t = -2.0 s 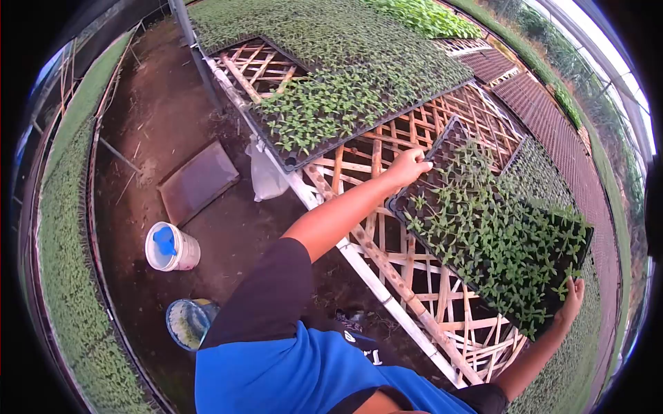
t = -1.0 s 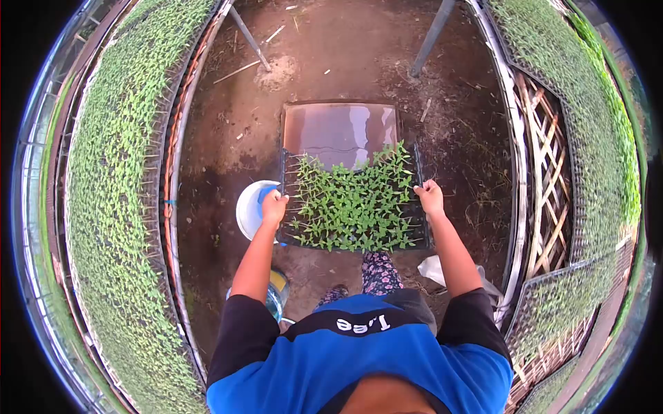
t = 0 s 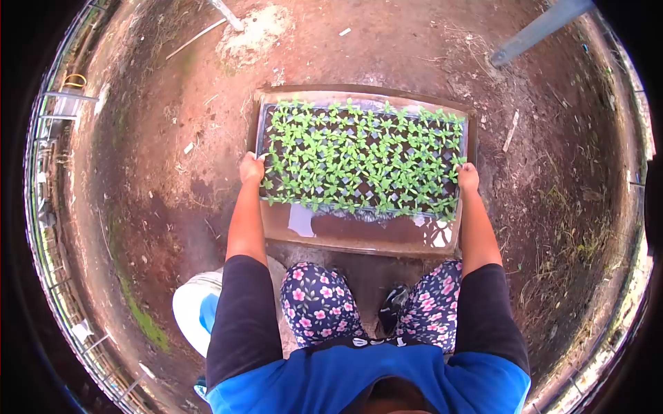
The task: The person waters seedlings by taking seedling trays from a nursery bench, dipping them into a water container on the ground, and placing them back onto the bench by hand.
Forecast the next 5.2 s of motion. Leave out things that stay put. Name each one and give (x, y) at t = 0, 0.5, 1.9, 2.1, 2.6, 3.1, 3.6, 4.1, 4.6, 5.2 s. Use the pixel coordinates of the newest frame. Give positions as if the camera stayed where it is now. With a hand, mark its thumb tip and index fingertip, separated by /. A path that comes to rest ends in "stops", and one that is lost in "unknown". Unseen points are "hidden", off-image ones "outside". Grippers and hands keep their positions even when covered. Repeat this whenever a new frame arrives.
black seedling tray: (363, 158) (362, 157) (362, 157) (362, 157) (362, 157) (362, 157) (362, 157) (362, 157) (358, 158) (455, 179)
left hand: (263, 157)/(257, 161) (275, 146)/(272, 139) (323, 153)/(317, 148) (326, 152)/(320, 147) (327, 155)/(319, 149) (321, 149)/(316, 144) (251, 141)/(246, 140) (239, 155)/(242, 158) (260, 148)/(265, 152) (114, 121)/(103, 139)
right hand: (456, 166)/(460, 169) (475, 172)/(476, 169) (473, 173)/(476, 169) (474, 174)/(477, 170) (479, 179)/(483, 176) (477, 177)/(481, 171) (471, 174)/(470, 170) (475, 175)/(475, 171) (458, 170)/(457, 171) (621, 211)/(624, 220)

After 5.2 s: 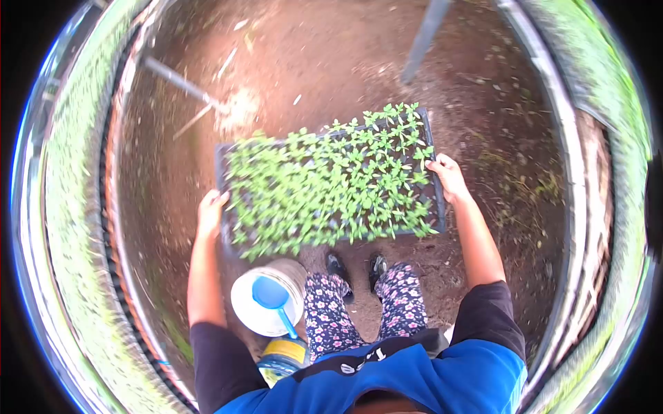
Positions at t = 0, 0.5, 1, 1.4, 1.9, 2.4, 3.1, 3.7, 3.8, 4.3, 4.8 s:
black seedling tray: (329, 186) (358, 205) (444, 359) outside outside (540, 408) (546, 399) stops
black seedling tray: hidden (567, 390) (567, 390) (567, 390) (567, 390) (567, 390) (567, 390) (567, 391) (568, 388) (566, 411) hidden
left hand: (228, 195)/(224, 201) (251, 170)/(236, 173) (424, 329)/(419, 327) outside unknown
right hand: (428, 164)/(433, 167) (470, 230)/(472, 228) (445, 411)/(442, 412) outside outside outside outside (553, 402)/(552, 399) (553, 400)/(551, 399) unknown

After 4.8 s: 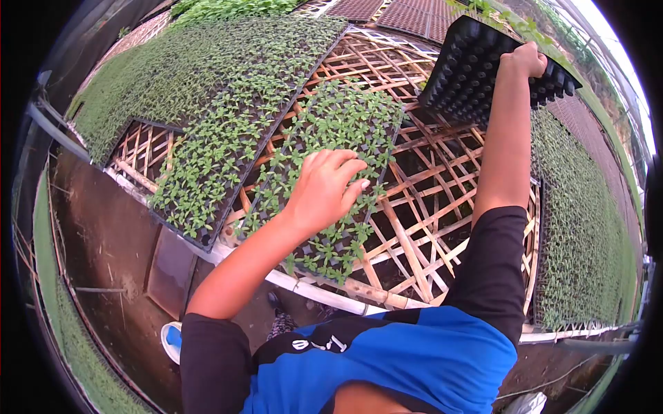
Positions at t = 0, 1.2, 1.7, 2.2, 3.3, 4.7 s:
black seedling tray: (326, 171) (326, 171) (326, 171) hidden hidden (309, 184)
black seedling tray: (487, 72) (106, 318) (142, 299) (134, 283) (158, 267) (158, 267)
left hand: (364, 184)/(363, 168) (106, 338)/(105, 326) (155, 322)/(155, 324) (139, 307)/(139, 311) (156, 302)/(158, 303) (261, 138)/(279, 145)
right hand: (526, 41)/(533, 53) (47, 271)/(50, 262) (115, 265)/(116, 263) (135, 258)/(136, 256) (176, 250)/(178, 245) (365, 188)/(374, 185)

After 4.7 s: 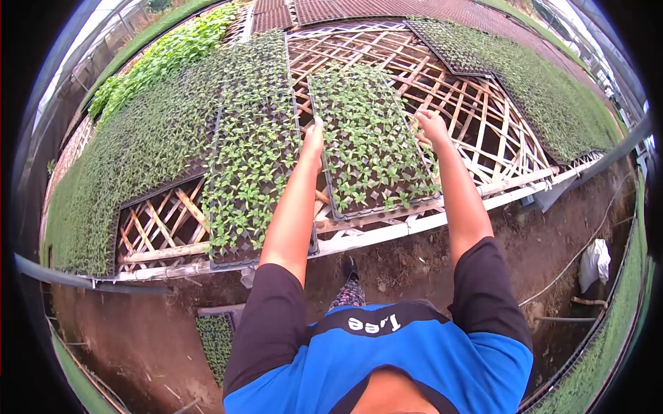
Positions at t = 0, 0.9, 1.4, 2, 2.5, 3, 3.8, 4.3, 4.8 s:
black seedling tray: (368, 140) (362, 105) (326, 57) (316, 52) (316, 52) (316, 52) (324, 53) (296, 54) (296, 54)
left hand: (318, 116)/(326, 122) (329, 100)/(322, 104) (299, 48)/(293, 50) (290, 46)/(291, 45) (241, 59)/(240, 56) (156, 228)/(152, 222) (175, 301)/(171, 302) unknown
right hand: (417, 115)/(417, 112) (395, 89)/(403, 93) (345, 39)/(351, 40) (375, 61)/(377, 61) (406, 127)/(407, 125) (327, 106)/(325, 107) (309, 84)/(312, 86) unknown

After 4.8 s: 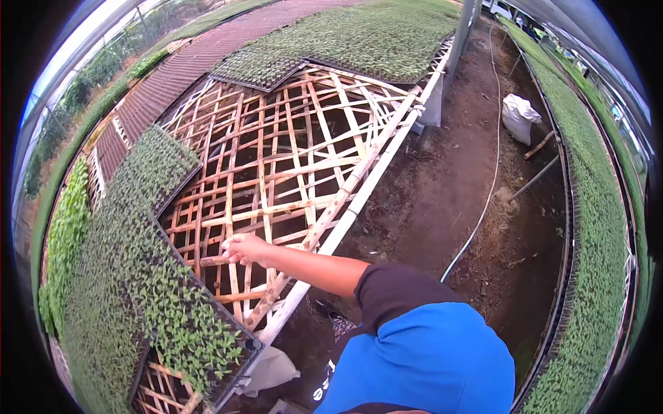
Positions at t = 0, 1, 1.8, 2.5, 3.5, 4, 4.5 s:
black seedling tray: outside outside outside outside outside outside (406, 382)
left hand: (271, 413)/(274, 413) outside outside outside outside outside (342, 389)/(336, 393)
right hand: (226, 246)/(224, 249) outside outside outside outside outside (463, 341)/(470, 342)

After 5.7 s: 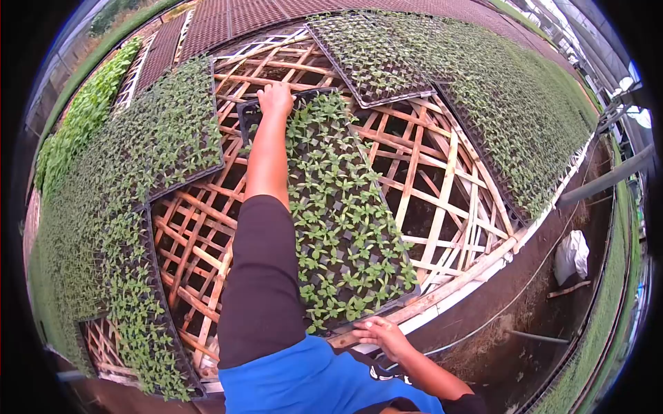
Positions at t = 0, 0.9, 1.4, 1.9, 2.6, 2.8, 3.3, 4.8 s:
black seedling tray: (331, 207) (323, 221) (318, 194) (268, 92) (260, 84) (260, 84) (260, 84) hidden
black seedling tray: (368, 57) (368, 57) (368, 57) (368, 57) (368, 57) (370, 57) (365, 36) (209, 196)
left hand: (293, 96)/(286, 89) (268, 239)/(268, 235) (266, 193)/(259, 202) (228, 87)/(221, 92) (224, 88)/(222, 82) (218, 125)/(215, 117) (185, 267)/(185, 262) (298, 406)/(322, 394)
right hand: (369, 324)/(363, 324) (383, 199)/(383, 201) (362, 163)/(365, 153) (294, 58)/(301, 59) (374, 113)/(372, 115) (398, 96)/(395, 99) (394, 41)/(393, 43) unknown

